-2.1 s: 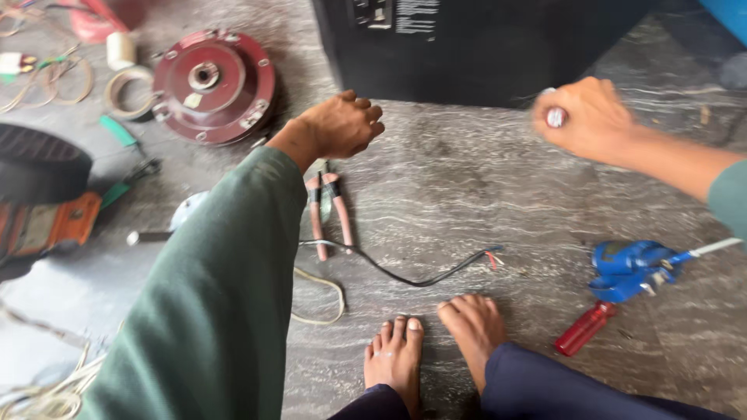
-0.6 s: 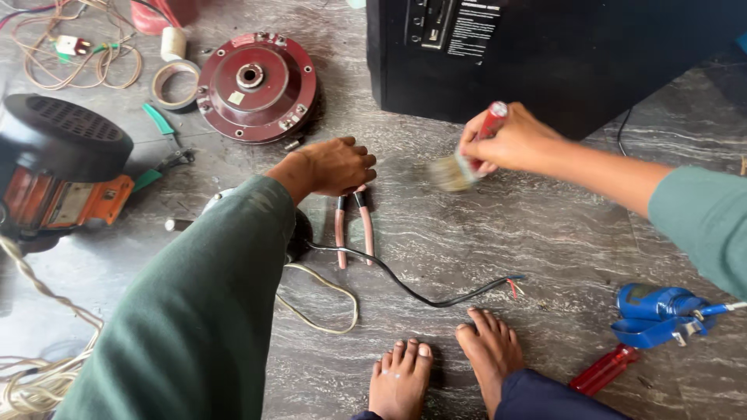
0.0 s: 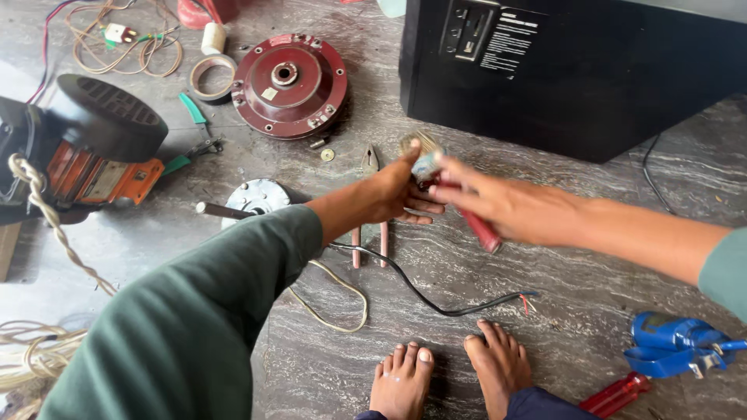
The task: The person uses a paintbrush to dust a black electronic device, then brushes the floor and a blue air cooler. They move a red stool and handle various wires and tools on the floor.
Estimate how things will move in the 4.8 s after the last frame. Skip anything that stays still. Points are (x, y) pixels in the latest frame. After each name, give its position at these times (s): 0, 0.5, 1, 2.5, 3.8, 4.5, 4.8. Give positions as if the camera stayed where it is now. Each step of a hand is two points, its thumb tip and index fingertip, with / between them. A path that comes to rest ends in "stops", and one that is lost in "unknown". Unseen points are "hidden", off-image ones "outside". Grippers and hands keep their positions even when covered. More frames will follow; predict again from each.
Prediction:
red-handled paintbrush: (444, 184) (439, 218) (438, 208) (477, 184) (455, 192) (437, 161) (519, 39)
pink-handled pliers: (371, 201) (371, 201) (371, 201) (371, 201) (357, 205) (332, 166) (333, 169)
left hand: (414, 149)/(438, 189) (441, 241)/(438, 246) (453, 216)/(447, 228) (373, 166)/(359, 144) (358, 177)/(359, 143) (367, 210)/(364, 197) (377, 234)/(354, 190)
right hand: (483, 220)/(438, 196) (489, 206)/(477, 165) (446, 194)/(458, 172) (526, 191)/(500, 167) (490, 208)/(504, 195) (484, 180)/(491, 169) (476, 120)/(490, 107)

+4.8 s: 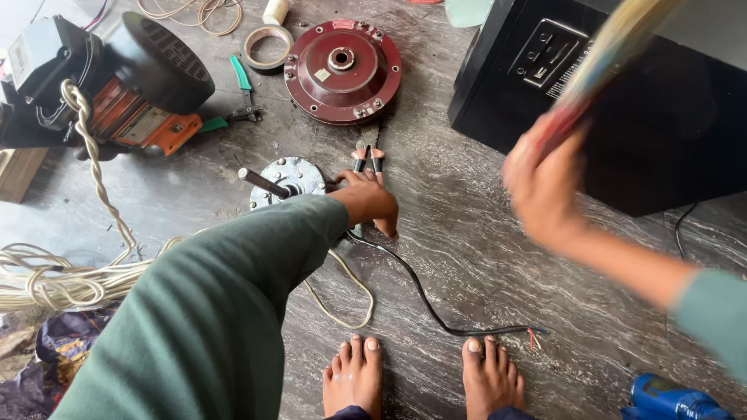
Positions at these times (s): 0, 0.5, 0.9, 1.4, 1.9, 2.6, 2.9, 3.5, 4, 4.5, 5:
red-handled paintbrush: (589, 76) (580, 52) (489, 186) (539, 169) (459, 226) (513, 149) (480, 217) (522, 111) (469, 178) (463, 194) (462, 186)
pink-handled pliers: (369, 163) (367, 164) (372, 170) (361, 155) (363, 155) (366, 158) (366, 159) (367, 155) (370, 148) (371, 140) (369, 138)
left hand: (391, 237)/(377, 188) (382, 232)/(389, 183) (362, 196)/(364, 159) (385, 181)/(368, 166) (376, 177)/(363, 157) (377, 198)/(383, 170) (383, 211)/(380, 194) (385, 218)/(389, 175) (375, 206)/(387, 166) (366, 193)/(381, 155) (362, 186)/(367, 148)
right hand: (526, 146)/(541, 137) (548, 149)/(547, 140) (532, 220)/(541, 228) (530, 233)/(547, 219) (494, 250)/(501, 261) (537, 223)/(559, 228) (519, 242)/(540, 243) (542, 189)/(553, 190) (510, 221)/(523, 215) (516, 219)/(523, 206) (506, 216)/(517, 209)

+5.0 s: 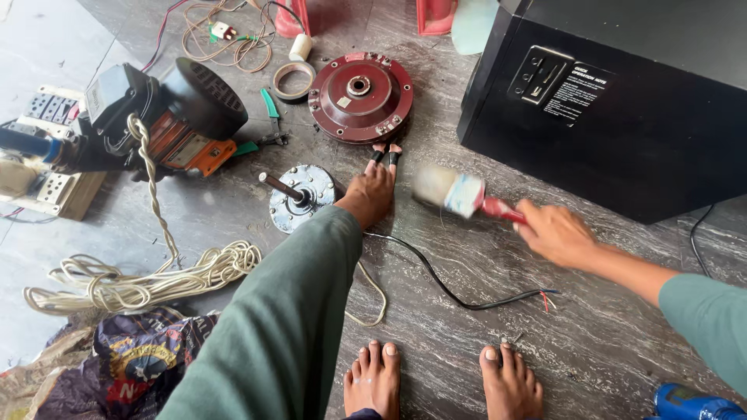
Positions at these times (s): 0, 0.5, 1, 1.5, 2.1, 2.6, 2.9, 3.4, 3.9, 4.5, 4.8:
red-handled paintbrush: (475, 199) (469, 216) (481, 195) (516, 191) (513, 191) (549, 219) (548, 160) (530, 195) (543, 163) (526, 226) (539, 213)
pink-handled pliers: (385, 157) (384, 162) (386, 156) (385, 156) (386, 156) (385, 157) (386, 156) (392, 158) (401, 162) stops
black box-shaped electronic device: (613, 105) (613, 105) (613, 105) (613, 105) (613, 105) (613, 105) (613, 105) (613, 105) (669, 60) (635, 54) (635, 54)
left hand: (379, 202)/(384, 167) (378, 196)/(392, 167) (379, 207)/(394, 169) (380, 196)/(394, 167) (382, 202)/(393, 168) (383, 199)/(395, 171) (383, 205)/(394, 174) (461, 132)/(517, 126) (481, 98)/(513, 68) (399, 87)/(386, 100) (413, 95)/(401, 105)
right hand: (519, 227)/(529, 221) (524, 252)/(529, 241) (510, 231)/(523, 234) (545, 223)/(556, 218) (541, 221)/(555, 213) (569, 258)/(583, 259) (594, 207)/(603, 210) (560, 215)/(582, 233) (573, 183)/(591, 201) (555, 229)/(577, 242) (562, 217)/(583, 230)

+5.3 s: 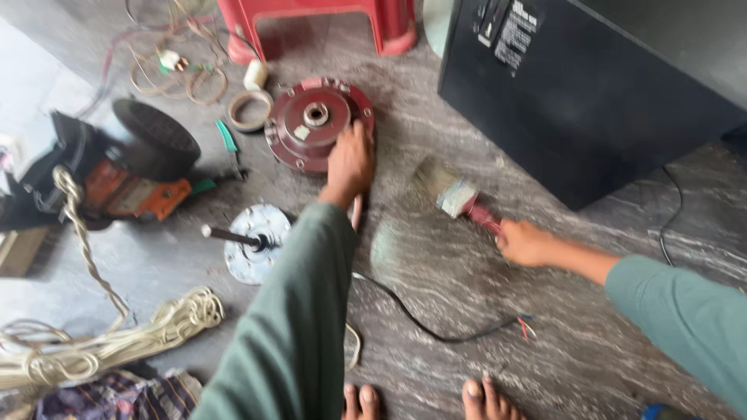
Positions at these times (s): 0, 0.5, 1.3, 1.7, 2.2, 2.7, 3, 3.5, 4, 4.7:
red-handled paintbrush: (465, 202) (451, 185) (440, 167) (442, 167) (488, 169) (498, 128) (514, 180) (487, 197) (473, 74) (446, 111)
left hand: (373, 130)/(361, 121) (356, 150)/(352, 136) (360, 188)/(355, 145) (363, 185)/(367, 149) (366, 186)/(371, 164) (364, 184)/(368, 170) (362, 182)/(367, 166) (372, 182)/(375, 168) (354, 160)/(348, 128) (363, 175)/(359, 139)
right hand: (492, 212)/(504, 205) (498, 211)/(494, 179) (492, 194)/(469, 168) (489, 187)/(495, 185) (514, 161)/(521, 188) (536, 169)/(547, 196) (536, 191)/(548, 224) (506, 207)/(518, 229) (456, 127)/(468, 146) (480, 124)/(505, 154)

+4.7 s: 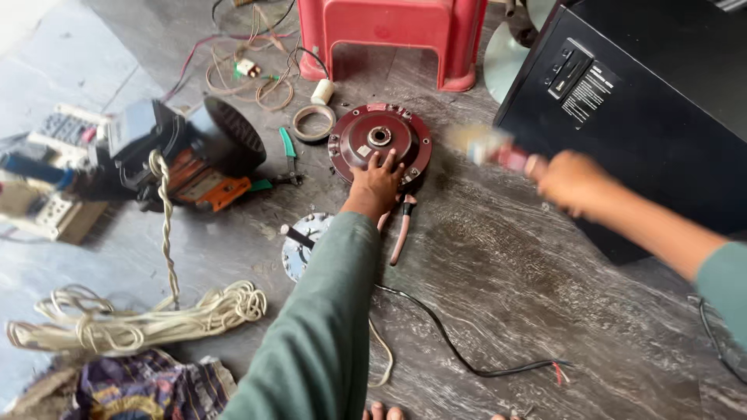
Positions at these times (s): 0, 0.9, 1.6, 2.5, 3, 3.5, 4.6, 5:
red-handled paintbrush: (496, 150) (509, 248) (428, 255) (357, 344) (349, 347) (324, 377) (192, 349) (234, 376)
crumpled printed newspaper: (134, 387) (134, 387) (134, 387) (134, 387) (134, 387) outside outside outside
left hand: (403, 198)/(404, 163) (397, 241)/(397, 207) (400, 373)/(401, 349) outside outside outside outside outside
right hand: (528, 167)/(548, 198) (529, 274)/(531, 292) (446, 281)/(453, 282) (452, 370)/(459, 350) (386, 340)/(410, 332) (340, 361)/(365, 347) (264, 340)/(301, 334) (275, 359)/(317, 349)

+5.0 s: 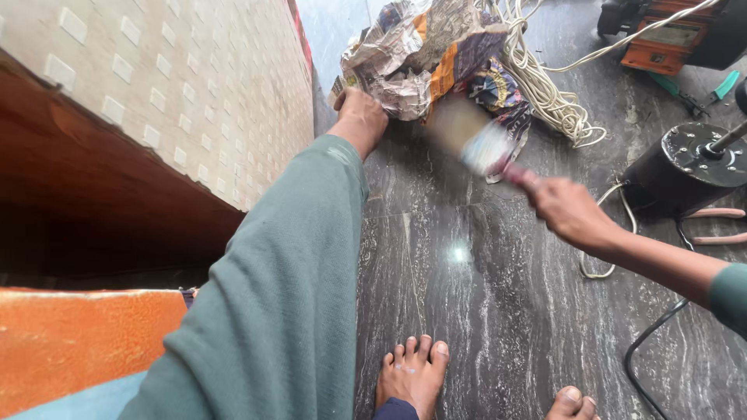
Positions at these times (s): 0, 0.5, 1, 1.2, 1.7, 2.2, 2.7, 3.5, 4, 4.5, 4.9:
red-handled paintbrush: (493, 156) (491, 229) (484, 160) (497, 164) (645, 83) (527, 210) (512, 192) (701, 79) (563, 223) (577, 241) outside
crumpled printed newspaper: (434, 64) (433, 71) (436, 63) (435, 63) (435, 74) (435, 70) (435, 70) (452, 73) (461, 64) (398, 40) (400, 38)
left hand: (369, 132)/(364, 123) (372, 124)/(363, 117) (379, 128)/(373, 126) (368, 121)/(363, 117) (366, 129)/(361, 125) (349, 128)/(347, 123) (347, 130)/(344, 126) (366, 126)/(364, 120) (464, 140)/(449, 141) (378, 86)/(368, 78) (419, 111)/(419, 114)
right hand: (530, 179)/(541, 213) (523, 251)/(540, 276) (529, 209)/(538, 197) (528, 210)/(542, 198) (564, 161)/(591, 150) (577, 234)/(578, 228) (547, 220)/(567, 219) (571, 244)/(595, 267) (588, 250)/(606, 280) (595, 268)/(599, 300) (638, 162)/(629, 200)

